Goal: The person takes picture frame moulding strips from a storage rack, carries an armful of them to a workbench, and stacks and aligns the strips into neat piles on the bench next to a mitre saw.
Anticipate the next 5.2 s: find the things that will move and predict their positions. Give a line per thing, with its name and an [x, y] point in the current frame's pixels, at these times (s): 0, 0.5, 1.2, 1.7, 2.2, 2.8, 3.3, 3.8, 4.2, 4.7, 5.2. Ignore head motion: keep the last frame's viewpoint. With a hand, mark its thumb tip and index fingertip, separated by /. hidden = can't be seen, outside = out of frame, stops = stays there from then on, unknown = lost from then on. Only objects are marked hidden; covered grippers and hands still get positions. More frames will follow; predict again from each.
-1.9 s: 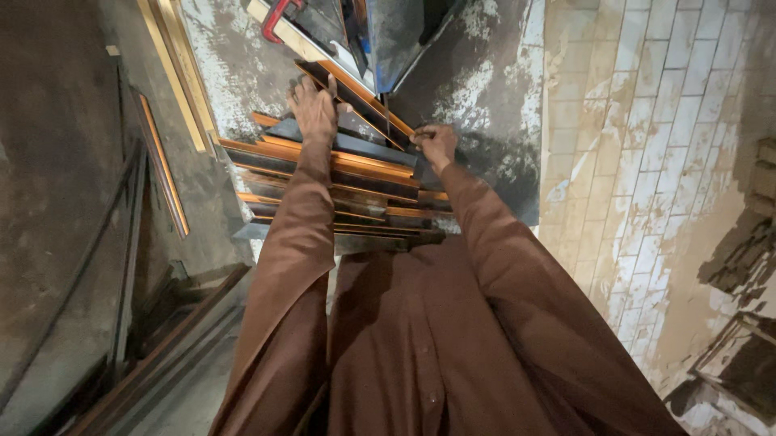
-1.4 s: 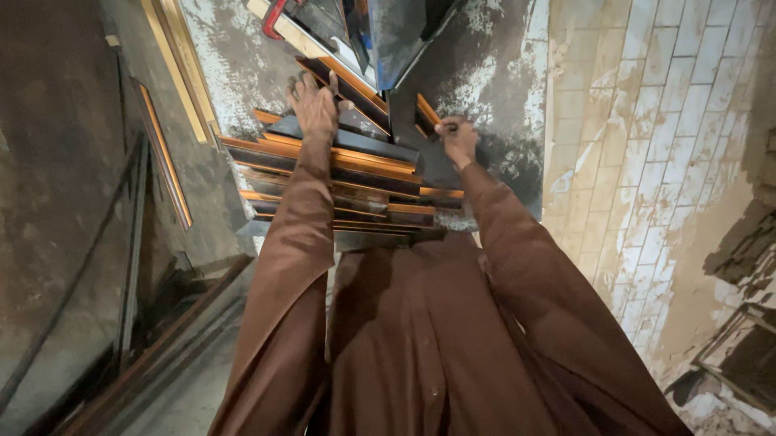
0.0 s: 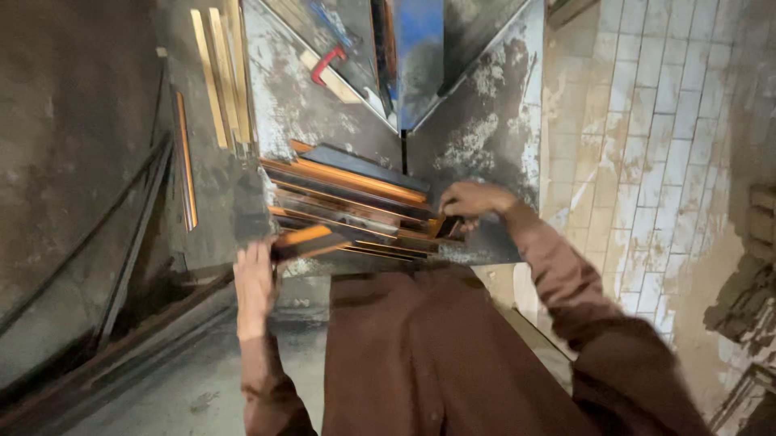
short black and orange moulding strip: [309, 242] [299, 227] [390, 257] [412, 261] [432, 276] [448, 292] [472, 271] [504, 230] [512, 221] [500, 224] [500, 224]
grey-backed black and orange moulding strip: [364, 167] [364, 167] [364, 167] [364, 167] [364, 167] [364, 167] [364, 167] [364, 167] [364, 167] [367, 179] [395, 165]
left hand: [288, 261]/[274, 234] [295, 243]/[267, 222] [357, 223]/[338, 199] [363, 241]/[351, 216] [371, 259]/[363, 226] [388, 282]/[379, 269] [424, 289]/[416, 275] [364, 226]/[361, 215] [312, 160]/[316, 135] [333, 179]/[331, 153] [348, 172]/[351, 159]
right hand: [445, 212]/[444, 217] [388, 24]/outside [417, 253]/[428, 220] [446, 242]/[442, 216] [452, 300]/[437, 258] [439, 291]/[453, 287] [464, 258]/[485, 253] [481, 217]/[497, 203] [451, 199]/[470, 188] [391, 197]/[390, 181] [429, 175]/[432, 158]

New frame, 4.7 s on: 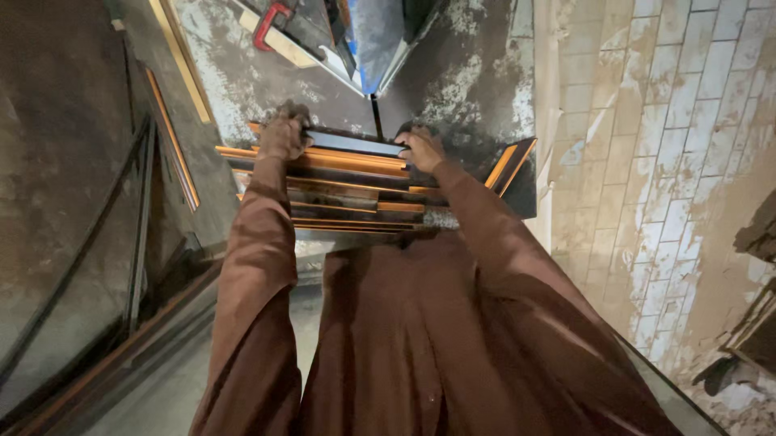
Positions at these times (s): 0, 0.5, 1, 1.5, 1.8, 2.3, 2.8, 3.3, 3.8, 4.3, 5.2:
grey-backed black and orange moulding strip: [348, 143] [373, 125] [433, 81] [471, 61] [484, 104] [399, 204] [326, 220] [332, 208] stops
black and orange moulding strip: [313, 131] [313, 131] [313, 131] [325, 127] [329, 122] [314, 138] [257, 172] [301, 173] [417, 87] [400, 63] [389, 82]
left hand: [324, 138]/[318, 109] [337, 130]/[338, 115] [412, 136]/[405, 115] [292, 116]/[294, 95] [296, 119]/[293, 100] [281, 130]/[282, 127] [227, 187]/[224, 189] [275, 176]/[270, 173] [402, 125]/[396, 111] [367, 131]/[361, 119] [363, 131]/[358, 128]
right hand: [388, 150]/[386, 132] [426, 122]/[427, 102] [432, 77]/[489, 41] [466, 64]/[513, 19] [477, 115]/[525, 65] [395, 208]/[400, 202] [324, 200]/[337, 194] [336, 208]/[332, 204] [430, 59]/[487, 14] [401, 84]/[408, 28] [396, 96]/[404, 51]

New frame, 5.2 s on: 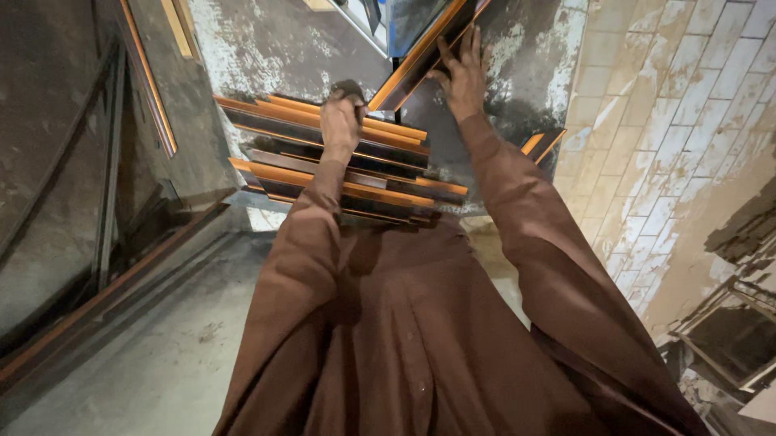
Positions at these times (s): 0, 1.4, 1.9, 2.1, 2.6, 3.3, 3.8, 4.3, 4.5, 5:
black and orange moulding strip: [424, 53] outside outside outside outside [456, 67] [437, 116] [442, 113] [415, 103] [379, 77]
small black and orange moulding offcut: hidden [378, 29] [375, 13] [372, 5] [336, 32] hidden hidden hidden hidden hidden
left hand: [371, 96]/[366, 92] [364, 23]/[364, 23] [357, 5]/[361, 4] outside/[354, 0] [309, 20]/[312, 14] [328, 26]/[308, 19] [394, 147]/[394, 105] [391, 151]/[375, 98] [366, 79]/[362, 60] [371, 52]/[304, 10]
right hand: [412, 60]/[428, 6] outside outside outside [410, 23]/outside [471, 73]/[470, 31] [476, 122]/[481, 94] [458, 129]/[475, 91] [433, 129]/[445, 86] [411, 86]/[426, 71]

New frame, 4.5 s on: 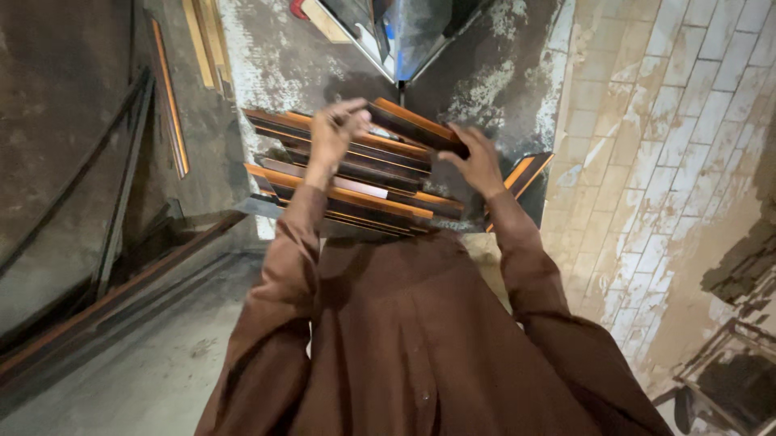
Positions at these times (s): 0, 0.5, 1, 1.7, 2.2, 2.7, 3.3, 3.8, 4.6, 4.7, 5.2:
black and orange moulding strip: [420, 127] [387, 104] [379, 94] [373, 91] [373, 92] [373, 91] [372, 105] [368, 136] [335, 109] [337, 124] [363, 166]
small black and orange moulding offcut: hidden hidden hidden hidden hidden hidden hidden [407, 164] [408, 139] [415, 157] [457, 220]
left hand: [376, 103]/[374, 87] [382, 83]/[325, 45] [365, 61]/[309, 21] [371, 63]/[345, 55] [371, 67]/[352, 72] [370, 70]/[355, 70] [371, 84]/[357, 87] [366, 113]/[350, 116] [339, 94]/[324, 95] [339, 109]/[327, 111] [363, 161]/[375, 138]
right hand: [434, 152]/[447, 115] [415, 113]/[430, 101] [418, 123]/[420, 112] [415, 117]/[415, 111] [413, 121]/[418, 116] [414, 120]/[417, 118] [414, 133]/[415, 132] [407, 159]/[407, 154] [402, 131]/[404, 129] [412, 147]/[414, 146] [461, 221]/[463, 217]

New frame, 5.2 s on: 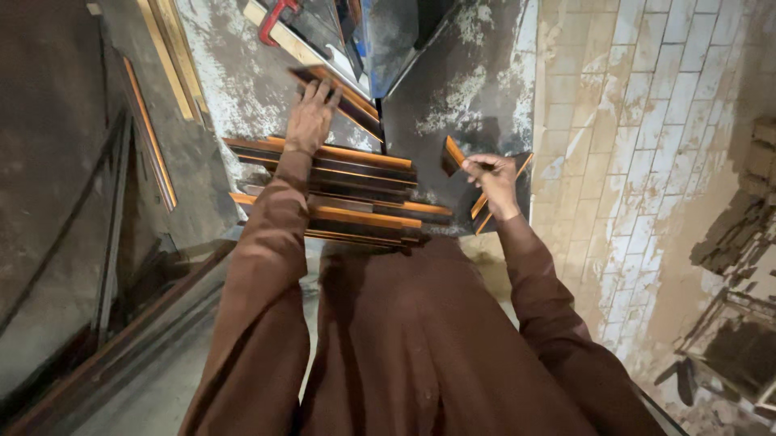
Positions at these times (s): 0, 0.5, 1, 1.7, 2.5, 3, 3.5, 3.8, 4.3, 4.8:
short black and orange moulding strip: [490, 203] [490, 203] [490, 203] [490, 203] [490, 203] [513, 212] [514, 204] [515, 199] [512, 188] [512, 188]
black and orange moulding strip: [342, 99] [294, 107] [360, 230] [395, 264] [429, 249] [480, 193] [511, 178] [503, 168] stops
long black and orange moulding strip: [324, 163] [324, 163] [324, 163] [324, 163] [324, 163] [324, 163] [324, 163] [324, 163] [319, 168] [388, 141]
left hand: [340, 93]/[352, 64] [265, 91]/[268, 71] [340, 229]/[317, 206] [361, 264]/[340, 250] [408, 273]/[398, 245] [483, 226]/[465, 201] [502, 198]/[504, 166] [479, 204]/[491, 176] [274, 171]/[286, 146] [334, 181]/[331, 152]
right hand: [459, 156]/[460, 152] outside [404, 320]/[409, 226] [438, 317]/[471, 256] [480, 248]/[486, 243] [525, 196]/[548, 188] [508, 196]/[528, 184] [489, 185]/[515, 167] [390, 215]/[385, 178] [474, 125]/[497, 104]

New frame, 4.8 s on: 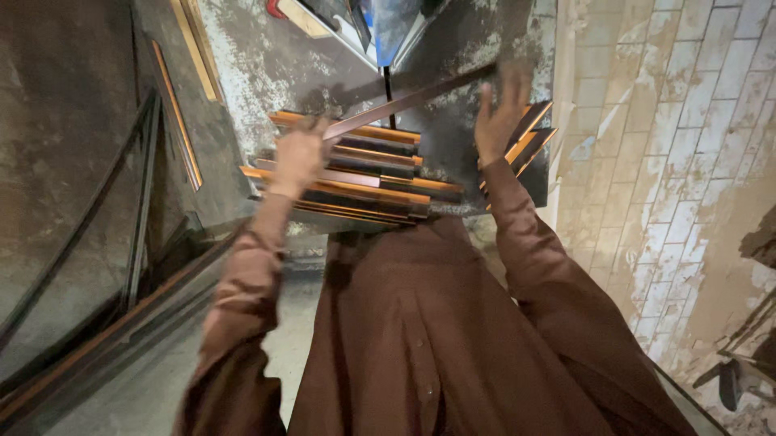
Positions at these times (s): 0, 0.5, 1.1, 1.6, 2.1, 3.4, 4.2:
long black and orange moulding strip: [400, 105] [453, 35] [422, 51] [421, 56] [419, 53] [421, 46] [460, 59]
left hand: [337, 133]/[333, 102] [374, 99]/[362, 91] [377, 98]/[370, 88] [370, 104]/[371, 103] [369, 107]/[363, 100] [348, 99]/[352, 100] [313, 30]/outside
right hand: [485, 69]/[510, 42] [419, 64]/[447, 10] [406, 60]/[423, 7] [403, 61]/[418, 10] [399, 61]/[411, 16] [400, 70]/[414, 40] [447, 63]/[435, 26]

